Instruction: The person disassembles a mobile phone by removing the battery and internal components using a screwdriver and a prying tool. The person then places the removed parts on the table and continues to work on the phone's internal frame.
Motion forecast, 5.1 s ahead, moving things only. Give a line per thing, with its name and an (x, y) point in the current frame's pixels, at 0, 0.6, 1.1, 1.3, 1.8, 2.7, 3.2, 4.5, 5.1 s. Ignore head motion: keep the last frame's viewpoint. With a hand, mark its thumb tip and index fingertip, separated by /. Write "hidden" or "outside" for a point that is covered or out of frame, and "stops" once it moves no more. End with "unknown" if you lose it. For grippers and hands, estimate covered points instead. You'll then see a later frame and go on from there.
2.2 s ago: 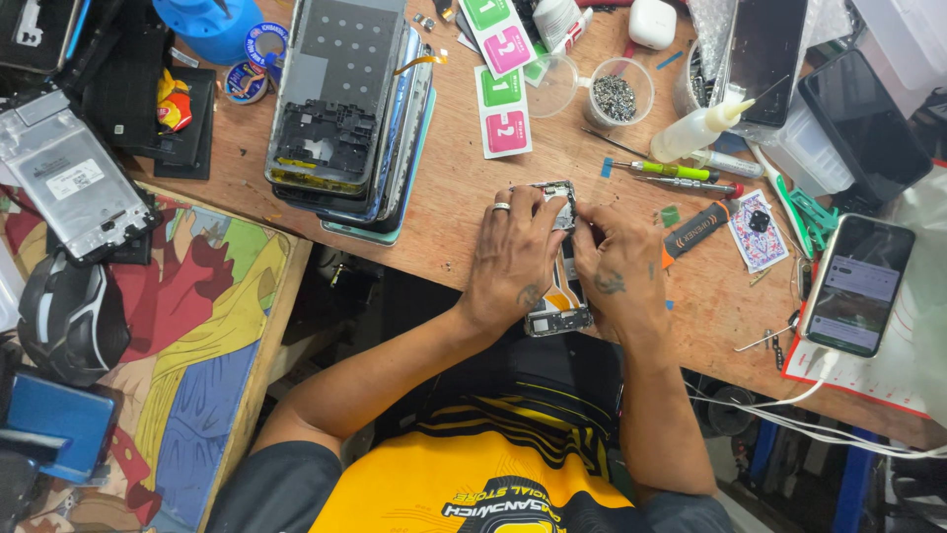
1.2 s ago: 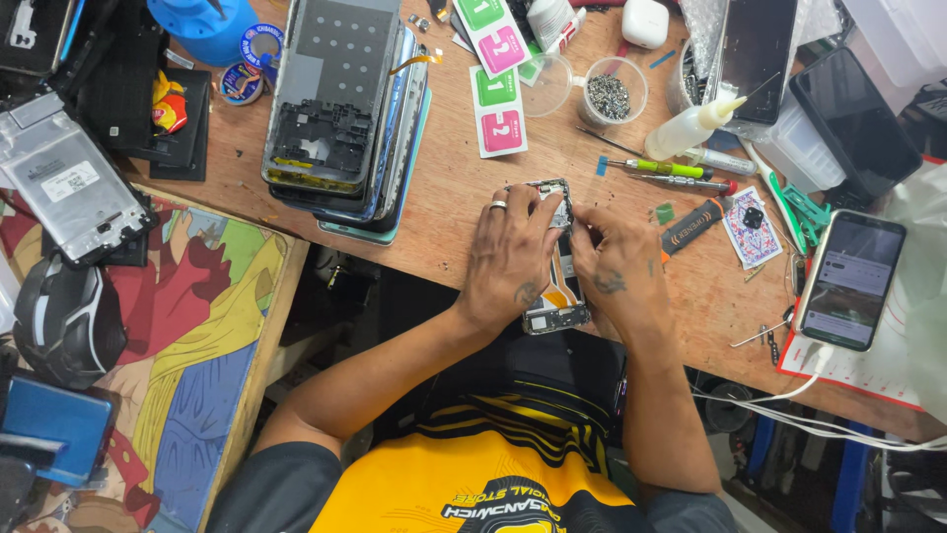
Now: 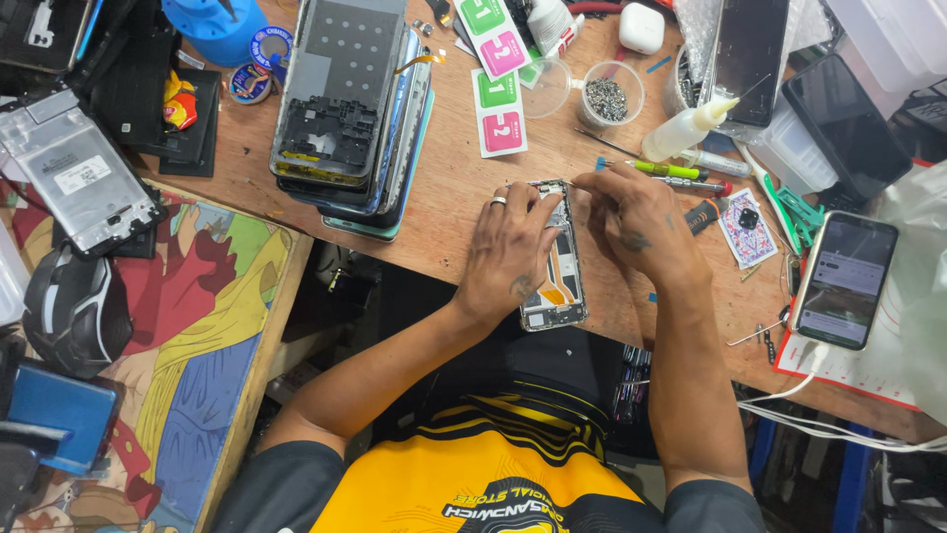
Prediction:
metal tweezers: (584, 192) (591, 200) (606, 188) (600, 211) (585, 224) (577, 193) (573, 177) (613, 253) (601, 253)
left hand: (557, 232)/(556, 193) (554, 235)/(560, 200) (554, 238)/(562, 205) (555, 238)/(560, 209) (555, 238)/(559, 205) (550, 236)/(547, 227) (547, 236)/(543, 231) (533, 190)/(504, 211) (522, 242)/(518, 172)
right hand: (596, 204)/(580, 181) (595, 202)/(587, 192) (597, 193)/(602, 179) (591, 214)/(591, 198) (574, 223)/(575, 207) (565, 197)/(578, 200) (567, 188)/(584, 191) (589, 252)/(597, 242) (570, 251)/(574, 243)

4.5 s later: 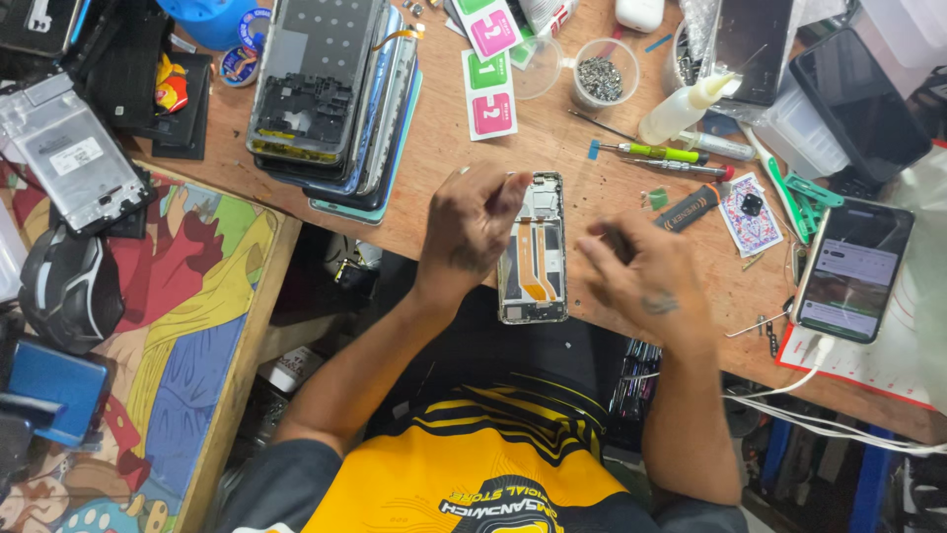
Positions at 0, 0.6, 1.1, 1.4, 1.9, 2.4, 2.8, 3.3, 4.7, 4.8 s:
open phone frame with orange flex cables: (531, 247) (541, 232) (557, 215) (582, 160) (582, 166) (543, 201) (540, 190) (545, 190) (522, 187) (525, 188)
metal tweezers: (613, 244) (601, 244) (652, 227) (663, 230) (663, 226) (639, 228) (643, 246) (625, 241) stops
left hand: (528, 176)/(499, 198) (515, 230)/(512, 157) (539, 186)/(524, 125) (554, 232)/(520, 181) (496, 176)/(516, 175) (580, 234)/(568, 153) (564, 207)/(561, 144) (566, 204)/(566, 147) (502, 198)/(464, 128) (496, 186)/(462, 124)
right hand: (587, 242)/(597, 233) (568, 241)/(574, 233) (636, 203)/(625, 212) (653, 202)/(648, 201) (655, 206)/(641, 204) (627, 209)/(606, 207) (632, 242)/(635, 220) (611, 241)/(614, 227) stops

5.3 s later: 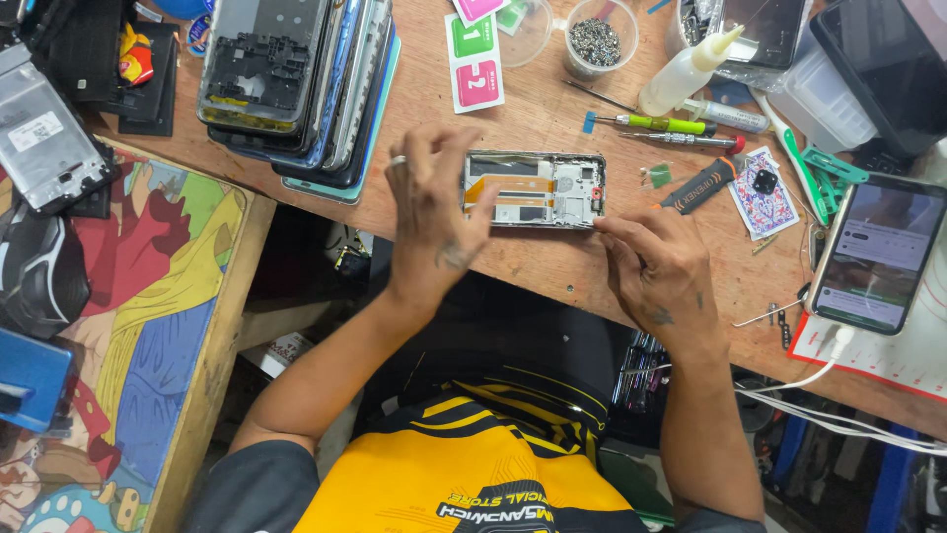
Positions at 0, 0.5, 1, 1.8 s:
metal tweezers: (616, 237) (603, 232) (590, 235) (640, 231)
left hand: (494, 191)/(473, 132) (556, 236)/(549, 214) (554, 234)/(546, 210) (543, 228)/(533, 220)
right hand: (610, 238)/(601, 223) (612, 244)/(597, 227) (606, 246)/(602, 231) (634, 236)/(633, 208)

